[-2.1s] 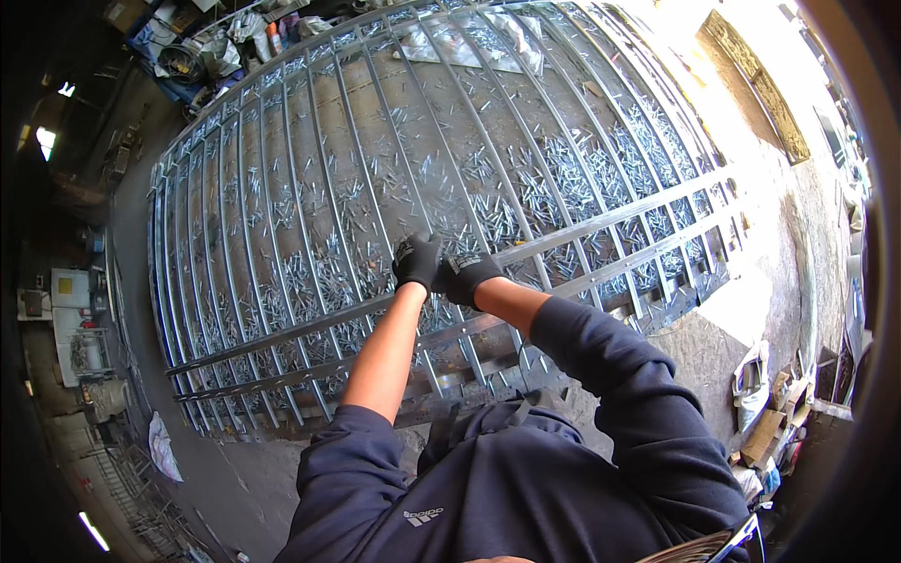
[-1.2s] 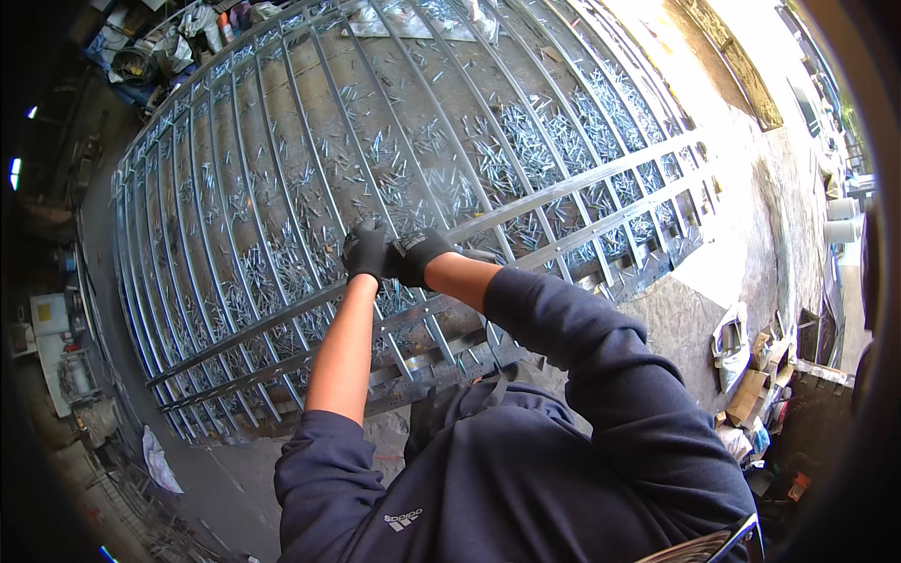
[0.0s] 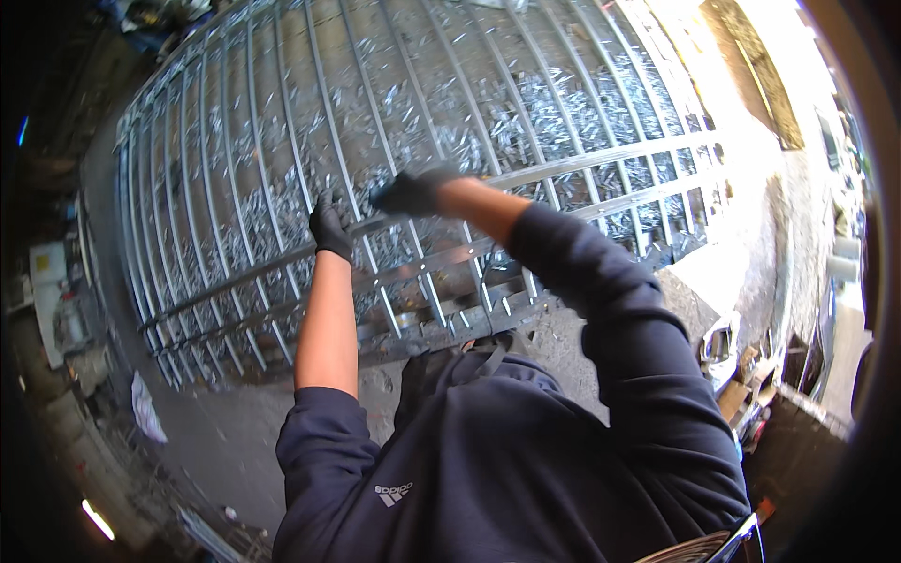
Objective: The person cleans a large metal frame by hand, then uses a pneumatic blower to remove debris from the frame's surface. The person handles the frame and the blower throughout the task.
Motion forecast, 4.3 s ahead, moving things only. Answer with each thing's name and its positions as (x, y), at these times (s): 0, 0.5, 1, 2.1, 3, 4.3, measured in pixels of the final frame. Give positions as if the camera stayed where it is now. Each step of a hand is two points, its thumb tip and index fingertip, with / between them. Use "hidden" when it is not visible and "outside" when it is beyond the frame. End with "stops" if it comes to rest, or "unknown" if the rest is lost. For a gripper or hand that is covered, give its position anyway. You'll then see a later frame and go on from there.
blue corded electric drill: (401, 196) (569, 293) (573, 345) (571, 395) (570, 400) (564, 394)
left hand: (330, 190)/(343, 194) (364, 261)/(370, 245) (387, 250)/(394, 245) (389, 208)/(391, 210) (393, 199)/(389, 197) (405, 206)/(391, 209)
right hand: (384, 207)/(403, 199) (572, 316)/(573, 301) (574, 369)/(576, 361) (554, 386)/(558, 369) (556, 391)/(565, 373) (554, 399)/(565, 380)

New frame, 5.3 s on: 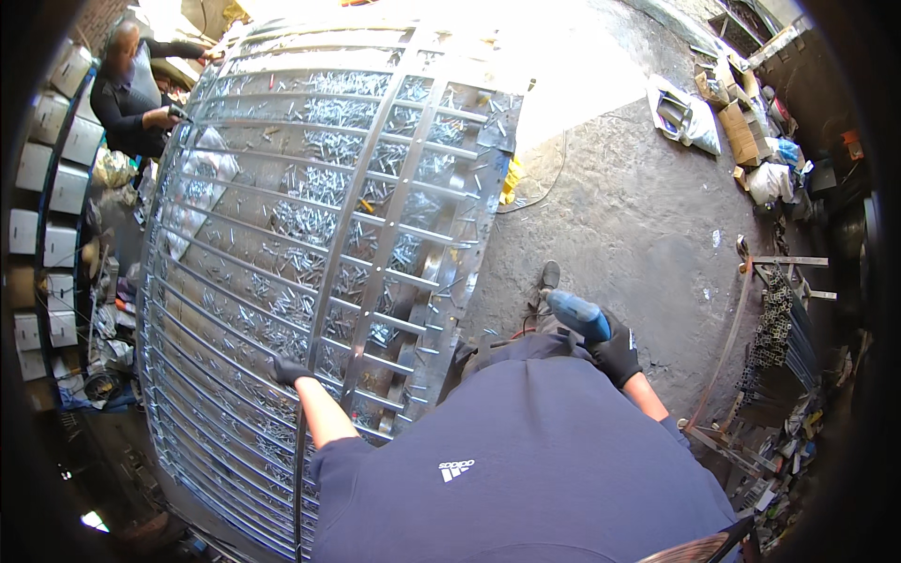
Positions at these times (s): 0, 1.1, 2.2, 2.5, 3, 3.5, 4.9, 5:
blue corded electric drill: (580, 317) outside (391, 40) (391, 39) (384, 44) (396, 47) stops
left hand: (278, 349)/(286, 350) (444, 338)/(445, 330) (580, 294)/(575, 286) (494, 299)/(490, 285) (365, 32)/(368, 39) (378, 41)/(383, 42) (374, 49)/(380, 52) (373, 49)/(380, 51)
right hand: (592, 336)/(592, 308) outside (402, 34)/(396, 38) (395, 37)/(399, 38) (400, 50)/(389, 58) (411, 41)/(397, 44) (403, 44)/(402, 47) (402, 44)/(402, 47)

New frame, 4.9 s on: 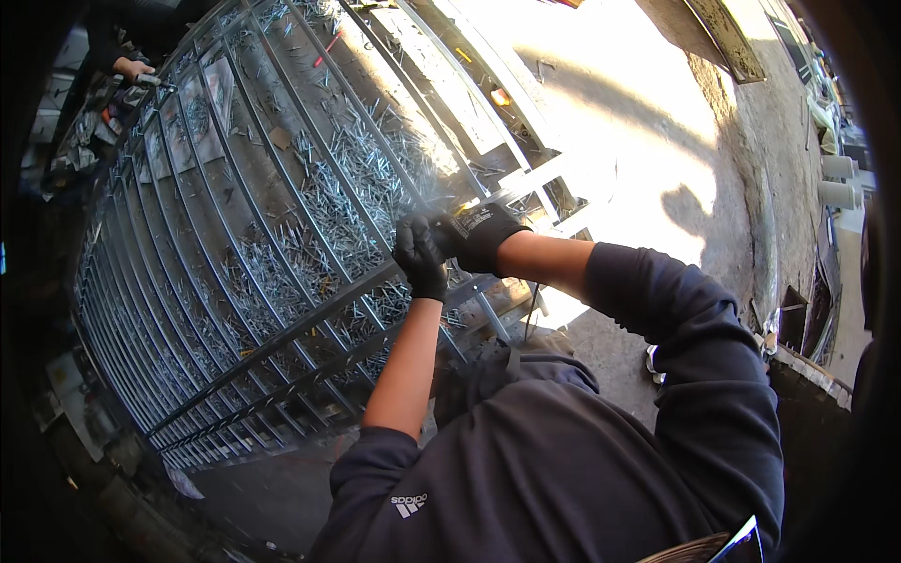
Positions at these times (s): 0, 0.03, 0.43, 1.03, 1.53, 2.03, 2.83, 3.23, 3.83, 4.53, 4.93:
blue corded electric drill: (443, 236) (444, 235) (437, 238) (566, 241) (618, 337) (617, 338) (562, 346) (438, 440) (340, 497) (262, 497) (332, 500)
left hand: (418, 221)/(428, 221) (418, 219)/(428, 220) (409, 220)/(420, 218) (421, 228)/(421, 227) (420, 230)/(415, 226) (426, 234)/(422, 231) (572, 400)/(571, 389) (429, 467)/(430, 465) outside (171, 520)/(172, 516) (194, 498)/(197, 496)
right hand: (457, 250)/(456, 244) (456, 248)/(455, 243) (446, 251)/(437, 244) (580, 266)/(576, 227) (619, 360)/(621, 349) (622, 360)/(622, 348) (575, 366)/(573, 360) (472, 451)/(470, 450) (331, 500)/(320, 489) (263, 503)/(260, 490) (329, 496)/(327, 490)

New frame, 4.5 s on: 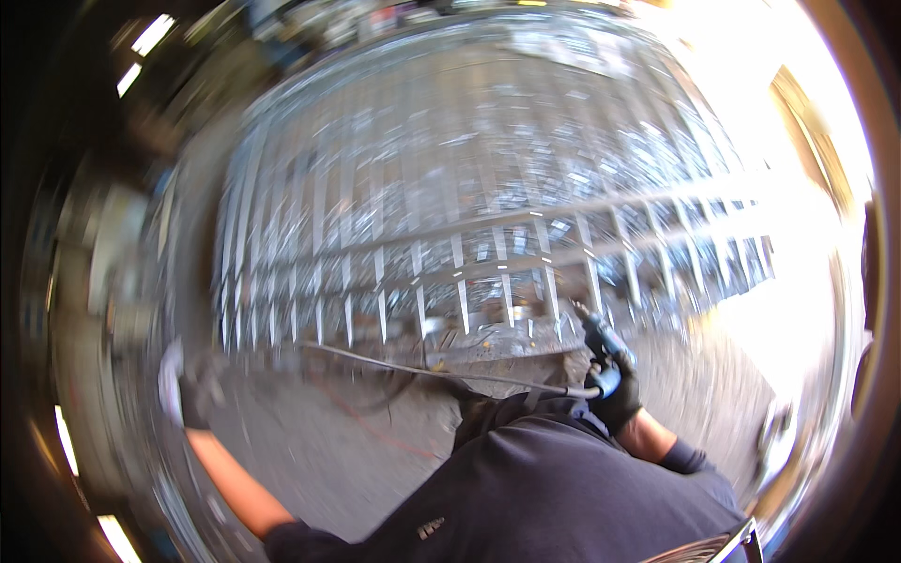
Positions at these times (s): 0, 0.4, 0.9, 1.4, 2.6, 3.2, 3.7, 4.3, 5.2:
blue corded electric drill: (601, 346) (554, 455) (462, 426) (419, 346) (419, 346) (419, 346) hidden hidden hidden
blue and black pneumatic gun: (546, 497) (546, 497) (546, 497) (546, 497) (547, 495) (636, 503) (764, 373) (743, 347) (837, 284)
orange air hose: (484, 487) (484, 487) (484, 487) (484, 487) (496, 452) (620, 464) (789, 473) (814, 396) (833, 329)
left hand: (213, 360)/(218, 358) (330, 351)/(335, 355) (299, 416)/(310, 420) (355, 379)/(358, 382) (376, 463)/(374, 466) (642, 442)/(634, 434) (793, 384)/(793, 368) (777, 325)/(779, 328) (867, 271)/(864, 265)
right hand: (620, 344)/(598, 337) (558, 445)/(555, 438) (459, 432)/(455, 431) (428, 555)/(426, 550) (533, 509)/(530, 508) (634, 538)/(634, 534) (776, 512)/(774, 505) (821, 417)/(816, 416) (839, 299)/(840, 287)

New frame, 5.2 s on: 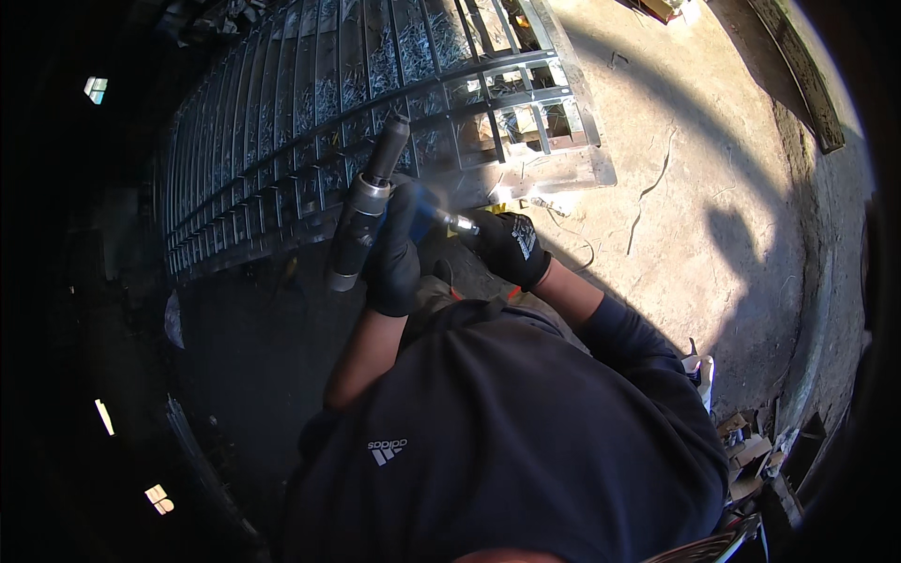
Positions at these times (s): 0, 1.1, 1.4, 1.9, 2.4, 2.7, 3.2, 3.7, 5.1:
blue and black pneumatic gun: (387, 214) (327, 276) (372, 259) (513, 106) (563, 96) (547, 110) (552, 107) (550, 115) (537, 146)
orange air hose: (512, 294) (433, 318) (356, 278) (491, 205) (466, 202) (422, 219) (416, 214) (415, 216) (425, 215)
left hand: (404, 192)/(406, 176) (338, 247)/(349, 234) (410, 255)/(371, 200) (481, 246)/(491, 226) (376, 273)/(374, 276) (395, 282)/(393, 279) stops
right hand: (462, 240)/(463, 217) (380, 282)/(354, 239) (371, 249)/(378, 202) (581, 61)/(546, 30) (550, 79)/(553, 86) (538, 105)/(544, 107) (544, 87)/(547, 103) (542, 99)/(549, 112) (531, 147)/(538, 154)

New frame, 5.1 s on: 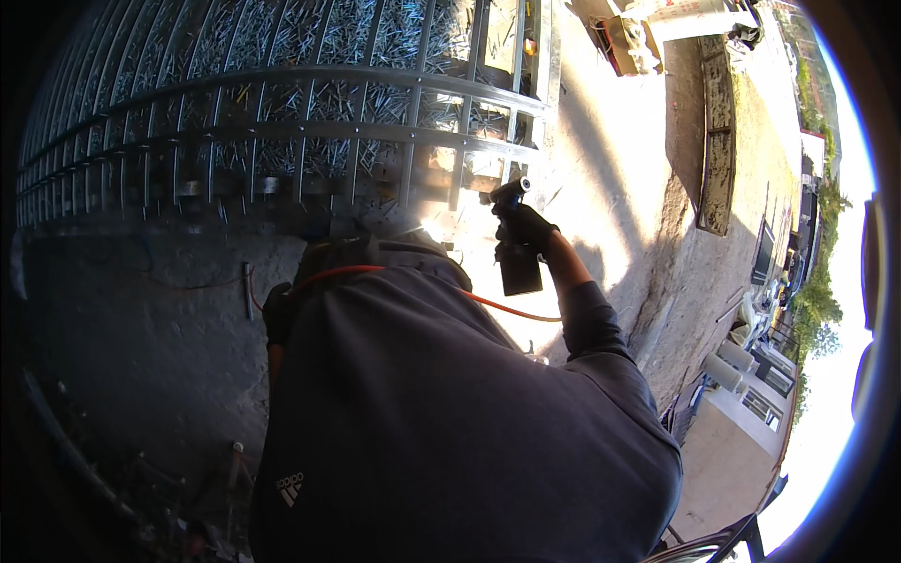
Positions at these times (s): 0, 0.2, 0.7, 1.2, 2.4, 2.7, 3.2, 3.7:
blue and black pneumatic gun: (515, 236) (500, 197) (500, 179) (489, 180) (465, 178) (467, 259) (435, 192) (435, 191)
orange air hose: (369, 269) (370, 264) (370, 262) (358, 251) (282, 274) (279, 271) (282, 249) (274, 248)
left hand: (293, 294)/(286, 285) (292, 289)/(287, 280) (294, 294)/(289, 283) (297, 285)/(292, 277) (229, 281)/(226, 277) (224, 267)/(223, 264) (221, 256)/(220, 253) (215, 256)/(214, 253)
right hand: (494, 214)/(494, 219) (488, 168)/(484, 174) (481, 155)/(479, 159) (478, 140)/(473, 151) (462, 143)/(465, 145) (444, 226)/(446, 230) (422, 157)/(423, 147) (422, 157)/(423, 143)

